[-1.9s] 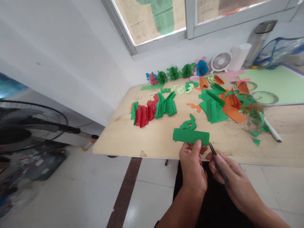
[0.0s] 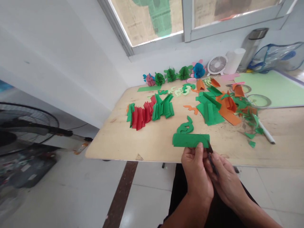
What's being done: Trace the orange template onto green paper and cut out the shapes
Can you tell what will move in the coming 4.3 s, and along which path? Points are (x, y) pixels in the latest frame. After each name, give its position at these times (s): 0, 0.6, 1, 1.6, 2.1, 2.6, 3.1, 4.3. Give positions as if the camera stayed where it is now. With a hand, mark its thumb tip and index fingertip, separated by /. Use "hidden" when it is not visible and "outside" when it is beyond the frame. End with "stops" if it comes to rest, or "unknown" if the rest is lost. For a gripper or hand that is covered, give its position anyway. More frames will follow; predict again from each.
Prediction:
small dark scissors: (211, 160) (212, 157) (210, 156) (211, 155) (210, 155) (210, 154) (210, 154) (209, 157)
left hand: (201, 140)/(202, 144) (201, 143)/(202, 147) (204, 143)/(205, 148) (207, 146)/(206, 150) (207, 146)/(206, 150) (207, 145)/(206, 149) (207, 147)/(207, 148) (205, 150)/(204, 150)
right hand: (212, 154)/(211, 169) (211, 154)/(213, 173) (210, 156)/(213, 174) (211, 156)/(215, 177) (211, 156)/(212, 174) (211, 155)/(215, 175) (211, 155)/(216, 175) (209, 157)/(209, 172)

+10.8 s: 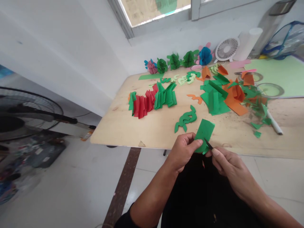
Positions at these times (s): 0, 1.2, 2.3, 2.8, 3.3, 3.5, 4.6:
folded green paper: (204, 135) (203, 137) (202, 141) (203, 145) (206, 147) (210, 149) (212, 150)
small dark scissors: (210, 147) (226, 142) (233, 142) (228, 160) (229, 167) (230, 170) (215, 163)
left hand: (206, 141)/(202, 145) (210, 143)/(212, 143) (204, 140)/(202, 144) (202, 143)/(202, 148) (205, 145)/(205, 149) (209, 148)/(209, 152) (212, 148)/(209, 151)
right hand: (212, 149)/(208, 160) (216, 145)/(212, 143) (228, 146)/(223, 140) (226, 155)/(227, 171) (224, 153)/(220, 168) (222, 154)/(220, 167) (216, 153)/(223, 174)

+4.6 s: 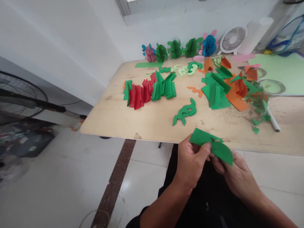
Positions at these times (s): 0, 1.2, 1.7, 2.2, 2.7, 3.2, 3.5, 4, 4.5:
folded green paper: (213, 145) (215, 145) (215, 145) (215, 145) (214, 145) (213, 146) (213, 146) (210, 148) (207, 148)
small dark scissors: (215, 158) (218, 160) (219, 160) (218, 160) (218, 159) (218, 160) (219, 144) (216, 145) (212, 145)
right hand: (217, 148)/(222, 169) (217, 148)/(222, 168) (217, 148)/(223, 168) (217, 148)/(222, 168) (218, 149)/(220, 167) (217, 149)/(221, 169) (217, 150)/(218, 167) (216, 151)/(213, 164) (215, 149)/(216, 165)

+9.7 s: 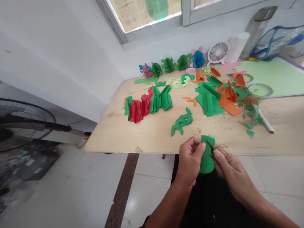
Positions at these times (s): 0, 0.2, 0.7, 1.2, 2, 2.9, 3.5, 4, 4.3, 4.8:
folded green paper: (207, 155) (207, 155) (207, 157) (207, 158) (207, 158) (206, 148) (205, 141) (201, 142) (193, 135) (196, 140)
small dark scissors: (212, 148) (212, 148) (212, 148) (212, 149) (213, 148) (217, 138) (223, 150) (226, 136) (217, 153) (214, 156)
left hand: (208, 143)/(205, 149) (208, 143)/(205, 150) (209, 144)/(206, 150) (208, 144)/(205, 149) (210, 143)/(207, 148) (217, 133)/(210, 138) (198, 126)/(196, 132) (201, 141)/(195, 142) (193, 138)/(188, 136) (197, 141)/(193, 141)
right hand: (213, 150)/(220, 166) (213, 150)/(220, 167) (213, 150)/(220, 167) (213, 151)/(220, 167) (215, 148)/(222, 165) (220, 138)/(225, 154) (211, 150)/(217, 159) (217, 137)/(215, 140) (217, 149)/(211, 157) (212, 154)/(213, 166)

